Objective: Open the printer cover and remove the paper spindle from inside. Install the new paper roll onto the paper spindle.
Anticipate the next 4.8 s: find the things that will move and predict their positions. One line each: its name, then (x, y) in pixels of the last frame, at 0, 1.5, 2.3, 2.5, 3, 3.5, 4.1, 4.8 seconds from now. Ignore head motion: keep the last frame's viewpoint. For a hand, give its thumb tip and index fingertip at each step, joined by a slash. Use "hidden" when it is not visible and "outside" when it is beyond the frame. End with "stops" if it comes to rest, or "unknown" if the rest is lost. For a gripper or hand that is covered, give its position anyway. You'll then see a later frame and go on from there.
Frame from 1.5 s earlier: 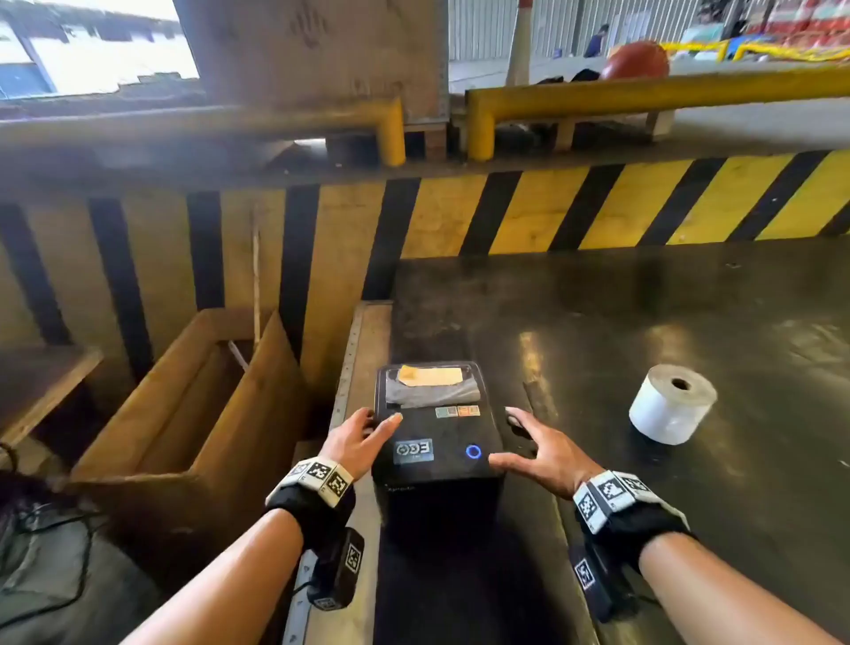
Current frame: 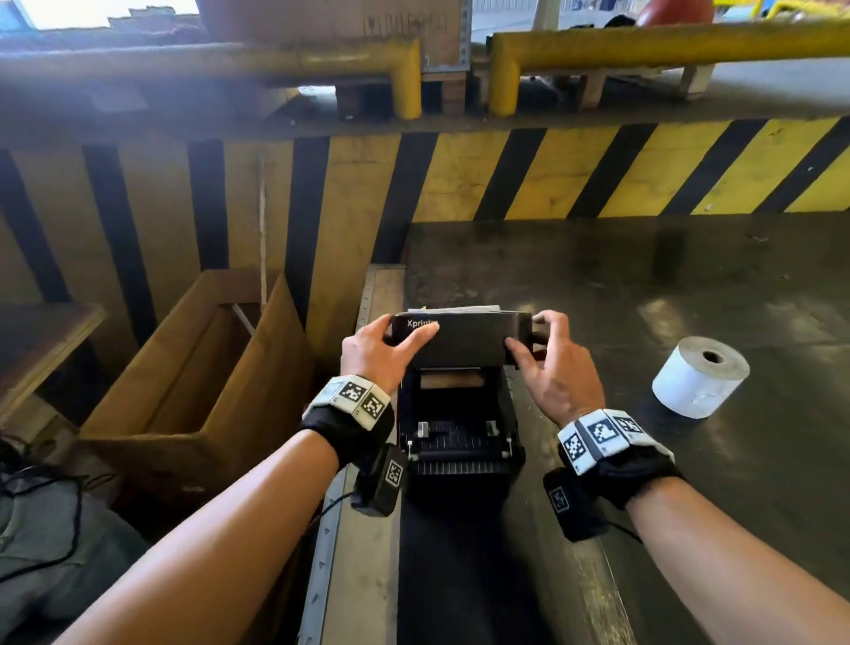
black printer cover: (461, 335) (451, 286) stops
black paper spindle: hidden (488, 377) (554, 344) (624, 366) (708, 417) (705, 445) (686, 415) (689, 490)
brown cardboard core: (452, 380) (453, 376) (508, 344) (576, 369) (680, 413) (688, 447) (691, 428) (624, 494)
black spindle end plate: hidden (420, 375) (460, 340) (518, 363) (596, 419) (573, 462) hidden hidden
left hand: (434, 323)/(414, 327) (424, 374)/(418, 347) (463, 350)/(464, 297) (521, 377)/(518, 324) (618, 423)/(595, 388) (575, 468)/(559, 438) (664, 444)/(647, 411) (594, 503)/(583, 483)
right hand: (507, 344)/(532, 324) (477, 388)/(486, 356) (567, 335)/(552, 337) (635, 357)/(619, 340) (726, 410)/(713, 423) (718, 433)/(712, 445) (709, 407)/(695, 417) (736, 471)/(757, 499)

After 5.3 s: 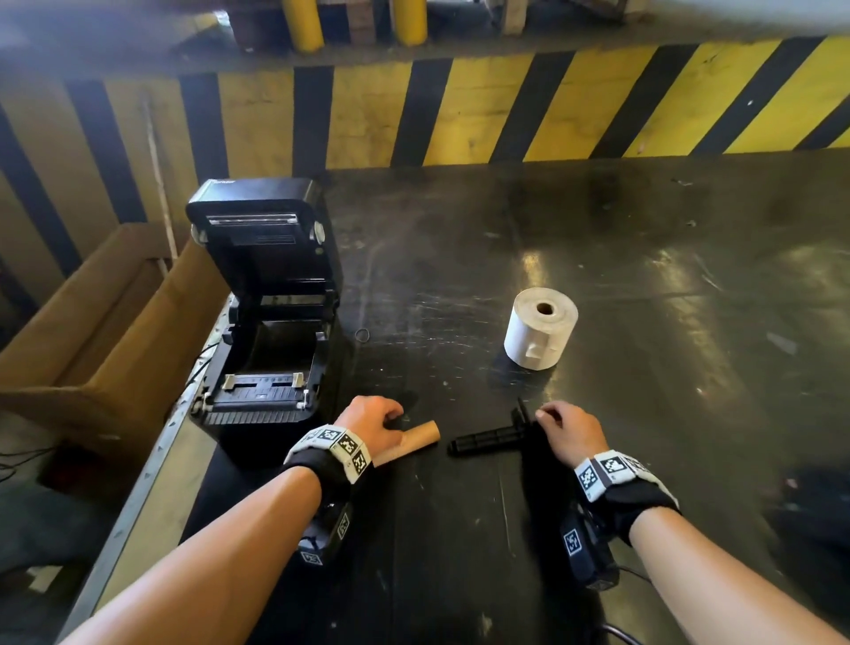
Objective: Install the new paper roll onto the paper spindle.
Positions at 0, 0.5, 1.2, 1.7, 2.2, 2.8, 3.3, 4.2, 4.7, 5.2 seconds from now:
black paper spindle: (494, 438) (494, 443) (494, 443) (494, 443) (494, 443) (494, 443) (494, 443) (496, 439) (518, 429) (562, 316)
white paper roll: (541, 328) (535, 327) (521, 306) (453, 325) (436, 319) (443, 337) (456, 360) (459, 368) (453, 377) (459, 313)
small white tape scrap: (534, 351) hidden hidden hidden (449, 314) (479, 318) (551, 365) (554, 379) stops
left hand: (405, 433)/(400, 407) (511, 347)/(498, 315) (519, 319)/(496, 270) (447, 315)/(431, 278) (432, 304)/(414, 272) (438, 317)/(422, 292) (452, 344)/(441, 320) (462, 352)/(448, 325) (454, 363)/(440, 330) (447, 301)/(435, 272)
right hand: (538, 414)/(539, 416) (513, 327)/(534, 289) (542, 267)/(537, 287) (485, 286)/(487, 308) (444, 292)/(443, 290) (486, 312)/(480, 311) (557, 366)/(557, 365) (524, 425)/(533, 415) (547, 424)/(554, 412) (604, 322)/(612, 316)

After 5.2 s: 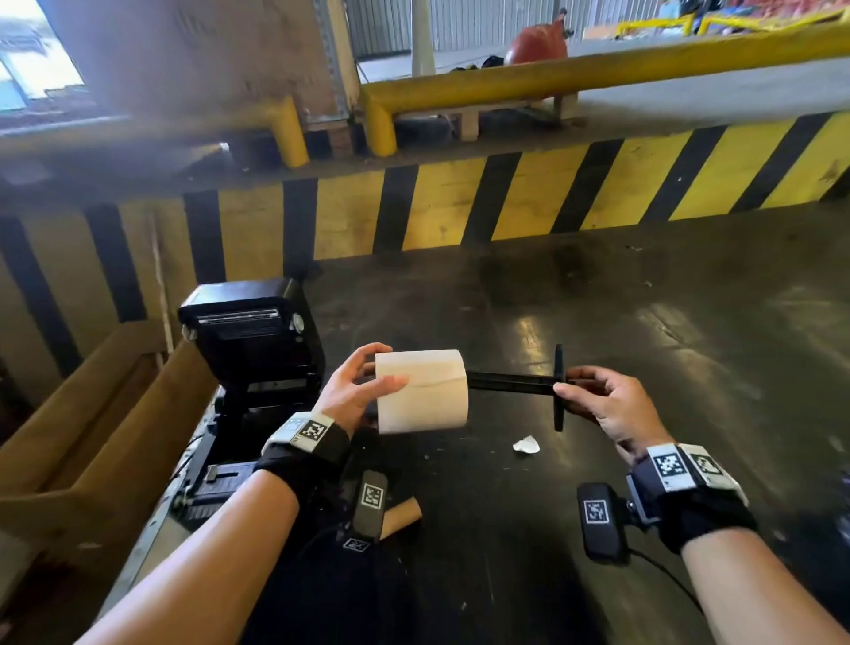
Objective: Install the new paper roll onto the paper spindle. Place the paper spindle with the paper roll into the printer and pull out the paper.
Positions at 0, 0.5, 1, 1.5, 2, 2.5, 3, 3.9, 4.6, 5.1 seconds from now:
black paper spindle: (521, 384) (508, 377) (489, 376) (481, 392) (465, 374) (423, 430) (436, 430) (384, 390) (379, 394) (341, 378)
black spindle end plate: hidden hidden hidden hidden hidden (372, 479) (376, 482) (367, 400) (285, 387) (253, 378)
white paper roll: (421, 390) (410, 378) (429, 383) (428, 385) (419, 400) (469, 425) (481, 426) (431, 395) (319, 404) (284, 392)
left hand: (406, 381)/(397, 354) (391, 368)/(384, 346) (405, 374)/(402, 345) (406, 380)/(402, 348) (403, 404)/(398, 359) (370, 496)/(364, 464) (380, 497)/(372, 478) (359, 386)/(362, 387) (275, 377)/(285, 371) (261, 379)/(269, 397)
right hand: (556, 387)/(562, 381) (540, 386)/(545, 374) (493, 379)/(495, 361) (472, 350)/(448, 358) (435, 373)/(440, 361) (484, 403)/(480, 400) (495, 408)/(492, 403) (453, 377)/(447, 371) (332, 387)/(351, 372) (291, 372)/(317, 358)

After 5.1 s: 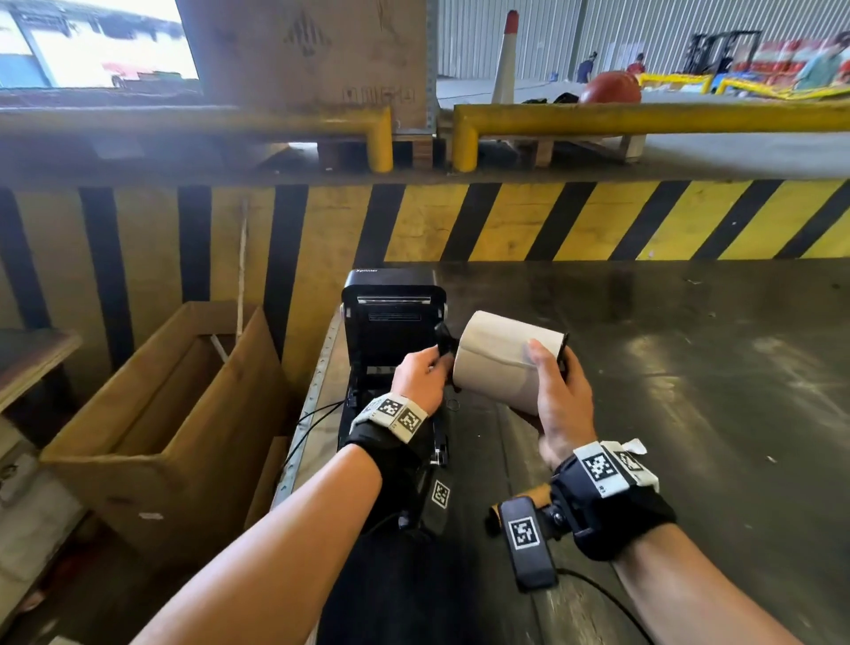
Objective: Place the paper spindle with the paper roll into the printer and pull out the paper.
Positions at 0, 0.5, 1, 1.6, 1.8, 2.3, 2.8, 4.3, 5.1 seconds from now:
black paper spindle: (564, 354) (549, 332) (486, 341) (423, 362) (418, 355) (425, 370) (424, 372) hidden hidden
black spindle end plate: (445, 351) (441, 340) (391, 352) (340, 373) (342, 365) (354, 373) (354, 373) hidden hidden
white paper roll: (509, 362) (495, 346) (438, 360) (383, 368) (381, 365) (391, 374) (391, 376) (396, 393) (397, 392)
left hand: (460, 352)/(453, 370) (441, 348)/(455, 326) (387, 345)/(403, 338) (357, 360)/(365, 358) (359, 363)/(367, 353) (368, 377)/(373, 361) (372, 373)/(372, 362) (380, 401)/(362, 372) (375, 408)/(364, 406)
right hand: (533, 343)/(532, 336) (517, 327)/(520, 318) (454, 344)/(459, 326) (419, 337)/(408, 336) (412, 341)/(416, 351) (424, 361)/(426, 370) (429, 369)/(426, 369) (417, 391)/(432, 401) (419, 405)/(433, 415)

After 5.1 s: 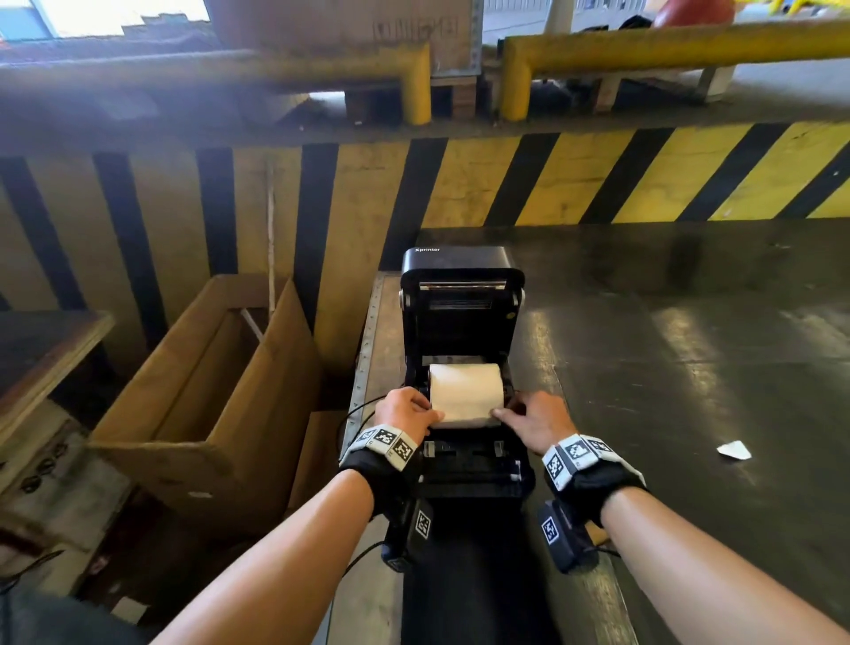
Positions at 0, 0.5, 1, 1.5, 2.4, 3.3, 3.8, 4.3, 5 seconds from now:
white paper roll: (466, 392) (467, 394) (467, 399) (466, 402) (466, 402) (466, 403) (467, 402) (467, 410) (473, 436)
left hand: (443, 412)/(431, 409) (442, 419)/(434, 421) (440, 424)/(431, 432) (438, 431)/(430, 430) (441, 434)/(431, 433) (453, 462)/(455, 456) (452, 453)/(448, 455) (463, 471)/(456, 465) (447, 503)/(444, 502)
right hand: (493, 408)/(507, 418) (496, 420)/(503, 425) (491, 432)/(499, 431) (491, 434)/(498, 434) (489, 437)/(496, 438) (482, 466)/(483, 464) (481, 468)/(483, 468) (482, 473)/(485, 472) (508, 505)/(510, 505)

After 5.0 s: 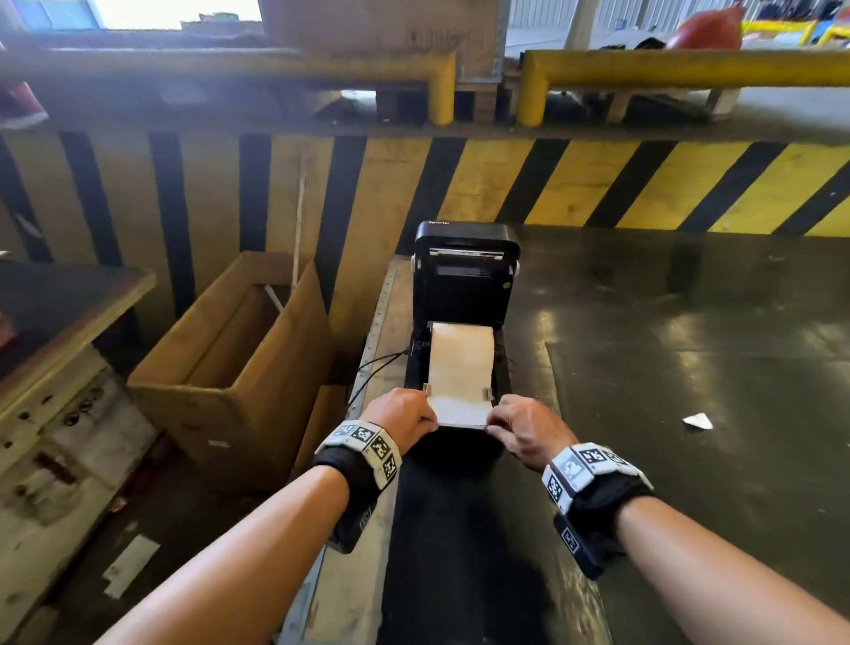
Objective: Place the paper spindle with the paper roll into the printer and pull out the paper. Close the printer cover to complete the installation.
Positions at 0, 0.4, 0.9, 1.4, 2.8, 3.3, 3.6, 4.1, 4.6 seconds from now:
black printer cover: (465, 271) (465, 271) (465, 271) (465, 273) (465, 343) (465, 357) stops
white paper roll: (461, 359) (466, 369) (456, 446) stops
left hand: (436, 421)/(434, 423) (432, 447)/(434, 450) (401, 436)/(394, 426) (428, 237)/(409, 223) (437, 372)/(412, 337) (434, 377)/(414, 356) stops
right hand: (486, 425)/(489, 428) (492, 452)/(495, 452) (488, 423)/(497, 422) (516, 243)/(524, 239) (492, 391)/(511, 348) (487, 389)/(512, 368) stops

